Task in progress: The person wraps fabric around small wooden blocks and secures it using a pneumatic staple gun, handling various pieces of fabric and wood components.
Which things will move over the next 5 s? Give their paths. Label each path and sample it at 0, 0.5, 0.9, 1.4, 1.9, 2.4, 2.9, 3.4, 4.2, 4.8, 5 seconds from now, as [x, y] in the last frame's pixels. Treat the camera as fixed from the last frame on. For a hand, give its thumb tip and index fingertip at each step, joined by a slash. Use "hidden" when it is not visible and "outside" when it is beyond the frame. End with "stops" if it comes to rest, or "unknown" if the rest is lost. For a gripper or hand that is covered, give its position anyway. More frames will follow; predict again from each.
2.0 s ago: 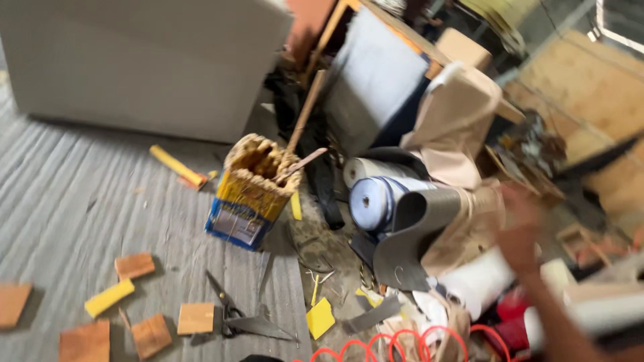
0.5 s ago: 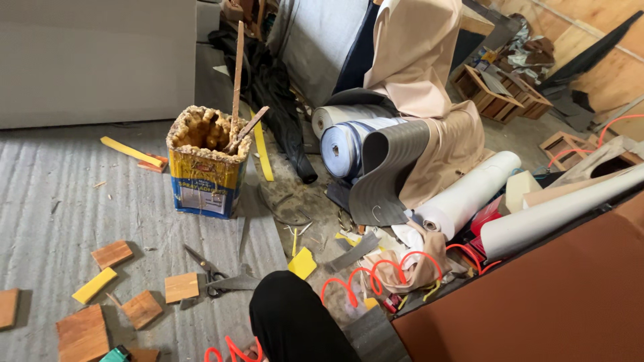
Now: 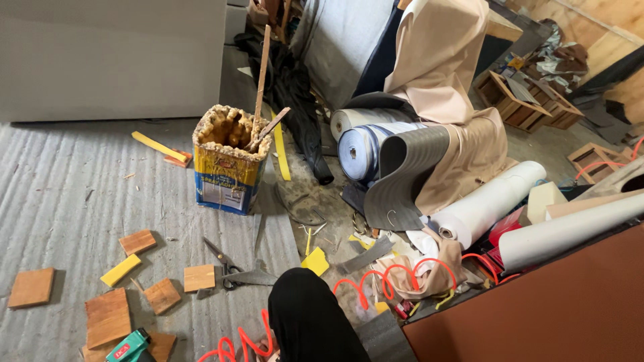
teal pneumatic staple gun: [131, 349] [131, 349] outside outside [139, 345] outside outside stops
orange coiled air hose: [387, 284] [387, 284] [387, 284] [387, 284] outside [236, 322] [250, 341] stops
strip of staples: hidden [475, 84] [223, 299] hidden hidden hidden hidden hidden hidden hidden hidden
left hand: [204, 350]/[191, 341] outside outside outside outside outside outside outside outside outside outside
right hand: [506, 195]/[508, 180] [459, 133]/[455, 119] [239, 290]/[228, 286] [187, 355]/outside [177, 320]/[179, 343] [170, 358]/[147, 354] outside outside outside outside outside

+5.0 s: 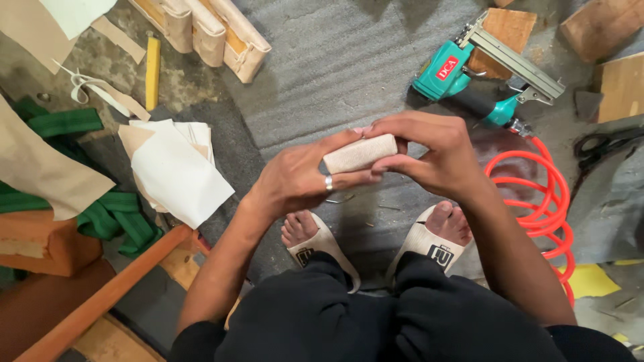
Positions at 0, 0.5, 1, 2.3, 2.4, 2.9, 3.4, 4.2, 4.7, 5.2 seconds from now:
teal pneumatic staple gun: [473, 78] [473, 78] [483, 89] [435, 178] [503, 152] [643, 149] stops
wooden block wrapped in beige fabric: [359, 154] [375, 135] [375, 148] [368, 143] [369, 143] [421, 131] [395, 164] [398, 174] [385, 176] [403, 172]
orange coiled air hose: [533, 211] [533, 211] [533, 211] [561, 243] [580, 270] [603, 281] stops
left hand: [358, 174]/[369, 165] [356, 153]/[383, 120] [343, 139]/[340, 88] [339, 190]/[306, 96] [340, 176]/[310, 110] [316, 163]/[299, 137] [379, 172]/[366, 106] [375, 193]/[407, 148] [360, 175]/[401, 178] [382, 215]/[410, 157]
right hand: [374, 161]/[374, 128] [396, 139]/[400, 108] [458, 124]/[478, 69] [418, 182]/[412, 152] [471, 148]/[484, 119] [447, 159]/[443, 134] [409, 164]/[408, 127] [421, 185]/[413, 166] [415, 190]/[411, 144] [410, 178]/[414, 141]

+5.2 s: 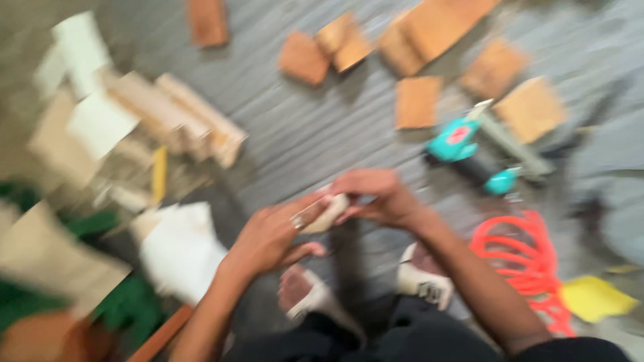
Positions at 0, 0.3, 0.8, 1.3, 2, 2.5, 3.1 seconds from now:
teal pneumatic staple gun: [478, 151] [478, 151] [380, 199] [455, 150] [335, 198] [326, 214] [441, 171]
wooden block wrapped in beige fabric: [327, 213] [310, 223] [238, 252] [304, 188] [305, 182] [309, 185] [291, 196]
orange coiled air hose: [523, 266] [523, 266] [523, 266] [478, 265] [427, 242] [433, 240] [473, 257]
left hand: [324, 253]/[330, 201] [311, 238]/[318, 189] [245, 217]/[231, 176] [296, 189]/[267, 147] [300, 199]/[260, 148] [295, 216]/[256, 146] [253, 197]/[243, 177]
right hand: [341, 220]/[333, 190] [314, 233]/[316, 214] [342, 217]/[356, 185] [447, 168]/[474, 131] [340, 207]/[339, 193] [334, 222]/[328, 200] [432, 194]/[437, 165]

